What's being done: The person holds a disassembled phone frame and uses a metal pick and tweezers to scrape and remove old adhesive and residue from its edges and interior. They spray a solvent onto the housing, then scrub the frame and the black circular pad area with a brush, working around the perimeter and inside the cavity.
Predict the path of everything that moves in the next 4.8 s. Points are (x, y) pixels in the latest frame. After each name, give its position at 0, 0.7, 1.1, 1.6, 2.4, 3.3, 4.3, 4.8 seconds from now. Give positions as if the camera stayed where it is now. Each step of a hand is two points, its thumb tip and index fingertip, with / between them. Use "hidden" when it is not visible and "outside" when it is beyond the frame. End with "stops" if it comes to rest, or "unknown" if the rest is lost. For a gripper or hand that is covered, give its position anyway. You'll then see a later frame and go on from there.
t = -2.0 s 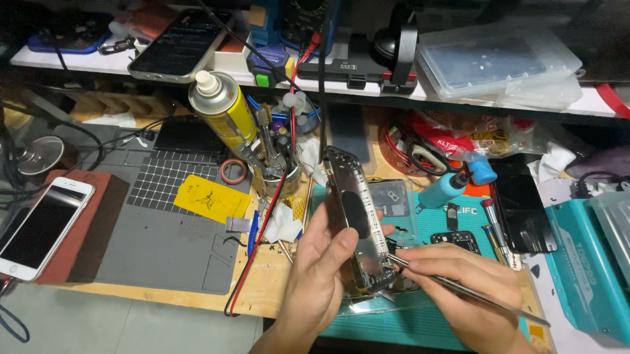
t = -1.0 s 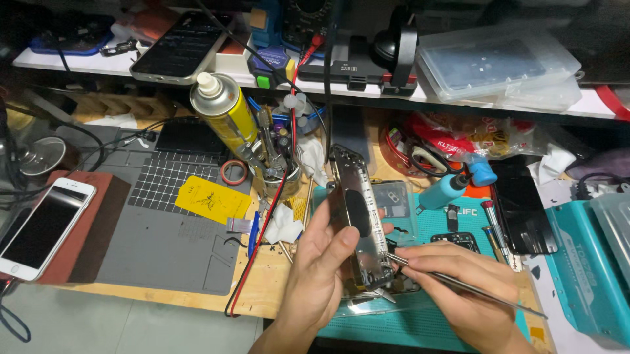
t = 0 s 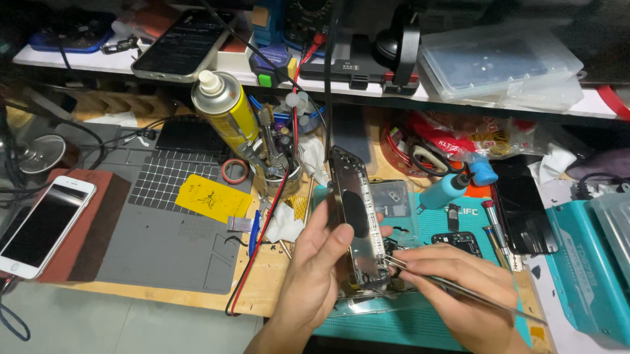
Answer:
phone housing with black circular pad: (355, 216) (372, 221) (354, 211) (354, 215) (376, 221) (362, 219) (389, 227) (383, 230)
thin silver metal pick: (463, 289) (451, 246) (460, 287) (457, 300) (444, 243) (472, 286) (454, 275) (432, 246)
left hand: (346, 225)/(358, 193) (348, 225)/(371, 198) (341, 214)/(357, 191) (349, 225)/(354, 191) (350, 221)/(378, 198) (357, 239)/(362, 191) (368, 222)/(381, 198) (363, 230)/(374, 200)
right hand: (403, 271)/(411, 258) (410, 257)/(411, 253) (404, 271)/(411, 261) (400, 272)/(408, 258) (413, 259)/(412, 253) (414, 277)/(417, 263) (409, 280)/(407, 275) (404, 262)/(401, 253)

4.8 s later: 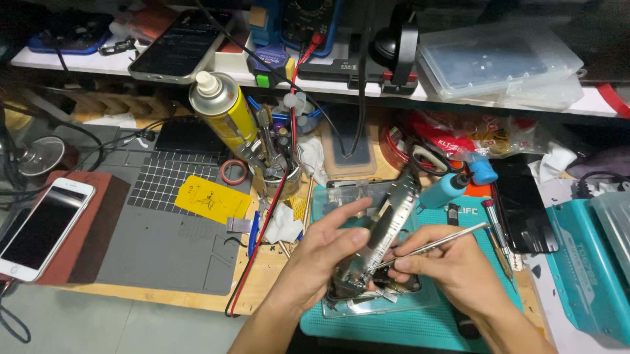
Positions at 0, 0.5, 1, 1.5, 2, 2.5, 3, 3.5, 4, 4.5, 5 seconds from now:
phone housing with black circular pad: (382, 230) (349, 216) (354, 217) (354, 217) (393, 234) (363, 206) (325, 210) (315, 215) (333, 246) (337, 262) (345, 271)
thin silver metal pick: (432, 246) (462, 287) (463, 288) (463, 300) (451, 247) (512, 271) (368, 228) (368, 228) hidden hidden hidden
brass-handled scraping knife: hidden hidden hidden hidden hidden hidden (373, 271) (384, 267) (422, 226) (410, 238) (406, 240)
left hand: (362, 231)/(373, 201) (342, 233)/(355, 197) (349, 236)/(357, 194) (353, 233)/(360, 194) (371, 229)/(392, 203) (331, 206)/(377, 193) (336, 246)/(333, 203) (337, 253)/(326, 204) (380, 261)/(340, 196) (394, 271)/(338, 205) (403, 276)/(342, 214)
right hand: (404, 262)/(401, 253) (403, 267)/(413, 253) (406, 270)/(413, 256) (410, 275)/(414, 260) (415, 270)/(414, 262) (451, 254)/(455, 247) (375, 242)/(393, 236) (388, 241)/(392, 239) (427, 237)/(424, 219) (399, 235)/(410, 226) (393, 234)/(405, 229)

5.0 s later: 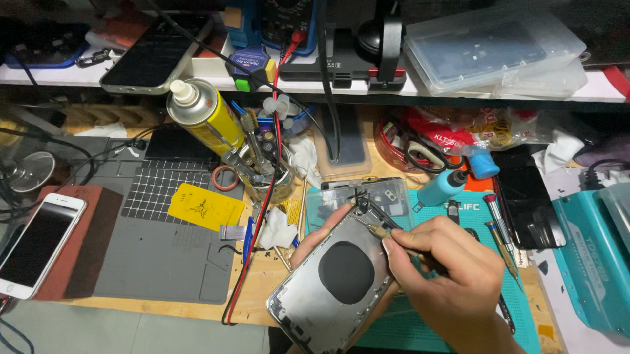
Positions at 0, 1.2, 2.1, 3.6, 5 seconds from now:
phone housing with black circular pad: (340, 279) (337, 287) (338, 292) (340, 274) (342, 272)
brass-handled scraping knife: (402, 245) (396, 255) (397, 258) (399, 248) (402, 247)
left hand: (401, 281)/(335, 219) (392, 292)/(330, 228) (399, 295)/(327, 240) (389, 277)/(327, 230) (375, 268)/(329, 226)
right hand: (388, 239)/(400, 234) (384, 252)/(395, 243) (387, 257)/(397, 250) (377, 241)/(383, 227) (385, 246)/(389, 229)

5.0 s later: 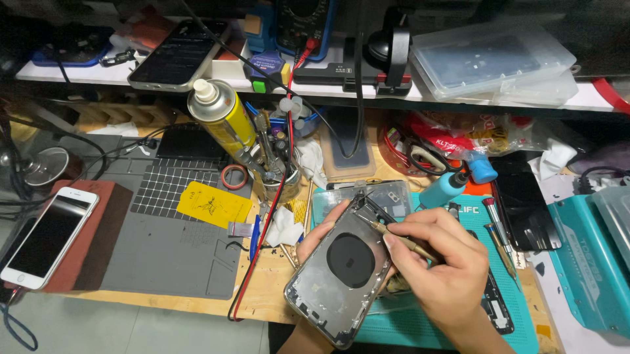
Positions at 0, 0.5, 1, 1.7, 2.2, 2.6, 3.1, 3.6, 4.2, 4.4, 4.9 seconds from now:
phone housing with black circular pad: (346, 267) (314, 217) (316, 197) (301, 190) (307, 254) (355, 252) (354, 260) (387, 239) (358, 245) (351, 243) (335, 219)
brass-handled scraping knife: (406, 242) (433, 237) (386, 235) (399, 233) (426, 201) (423, 195) (410, 209) (464, 198) (398, 196) (386, 211) (375, 215)
left hand: (378, 264)/(335, 223) (346, 253)/(312, 181) (318, 232)/(328, 211) (279, 215)/(315, 199) (365, 258)/(316, 198) (341, 219)/(327, 190) (329, 208)/(372, 199) (402, 262)/(374, 192) (349, 211)/(350, 187) (344, 219)/(325, 177) (363, 239)/(330, 171)
right hand: (389, 241)/(393, 225) (420, 244)/(422, 229) (379, 240)/(381, 235) (393, 226)/(393, 221) (430, 202)/(410, 183) (411, 200)/(409, 219) (391, 214)/(386, 208) (442, 190)/(441, 190) (402, 239)/(406, 204) (366, 235)/(372, 196) (356, 224)/(358, 219)

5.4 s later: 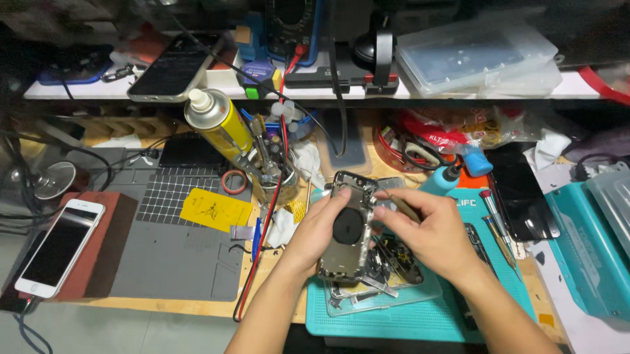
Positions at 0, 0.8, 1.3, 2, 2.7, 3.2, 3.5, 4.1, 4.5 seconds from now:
phone housing with black circular pad: (348, 228) (369, 261) (365, 280) (368, 282) (367, 283) (368, 284) (364, 280) (364, 287) (374, 296)
brass-handled scraping knife: (406, 208) (402, 222) (392, 232) (389, 234) (390, 236) (388, 235) (385, 234) (386, 239) (391, 246)
left hand: (344, 193)/(364, 200) (352, 220)/(405, 226) (349, 230)/(376, 235) (351, 236)/(380, 237) (351, 236)/(383, 240) (350, 240)/(380, 239) (326, 208)/(386, 217) (337, 217)/(400, 252) (344, 226)/(407, 249)
right hand: (379, 213)/(376, 196) (407, 229)/(403, 209) (392, 248)/(393, 226) (394, 249)/(394, 227) (393, 249)/(396, 227) (396, 249)/(394, 228) (391, 248)/(387, 228) (382, 249)/(394, 236) (396, 258)/(410, 249)

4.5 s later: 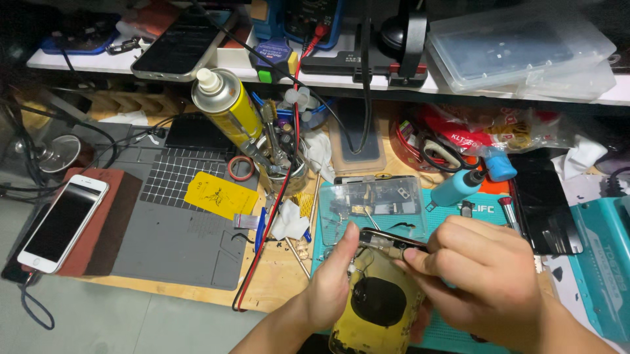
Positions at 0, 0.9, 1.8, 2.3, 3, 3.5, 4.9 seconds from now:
phone housing with black circular pad: (377, 301) (376, 292) (374, 286) (378, 302) (380, 308) (360, 294) (346, 246)
brass-handled scraping knife: (402, 254) (403, 251) (447, 187) (448, 221) (449, 228) (437, 222) (444, 267)
left hand: (351, 225)/(416, 255) (329, 219)/(414, 283) (366, 199)/(401, 220) (395, 215)/(429, 230) (399, 223)/(405, 268) (365, 206)/(387, 232) (335, 214)/(370, 204)
right hand: (405, 266)/(422, 260) (419, 268)/(410, 246) (462, 192)/(433, 192) (426, 228)/(417, 224) (430, 235)/(421, 236) (448, 228)/(425, 238) (427, 279)/(429, 247)

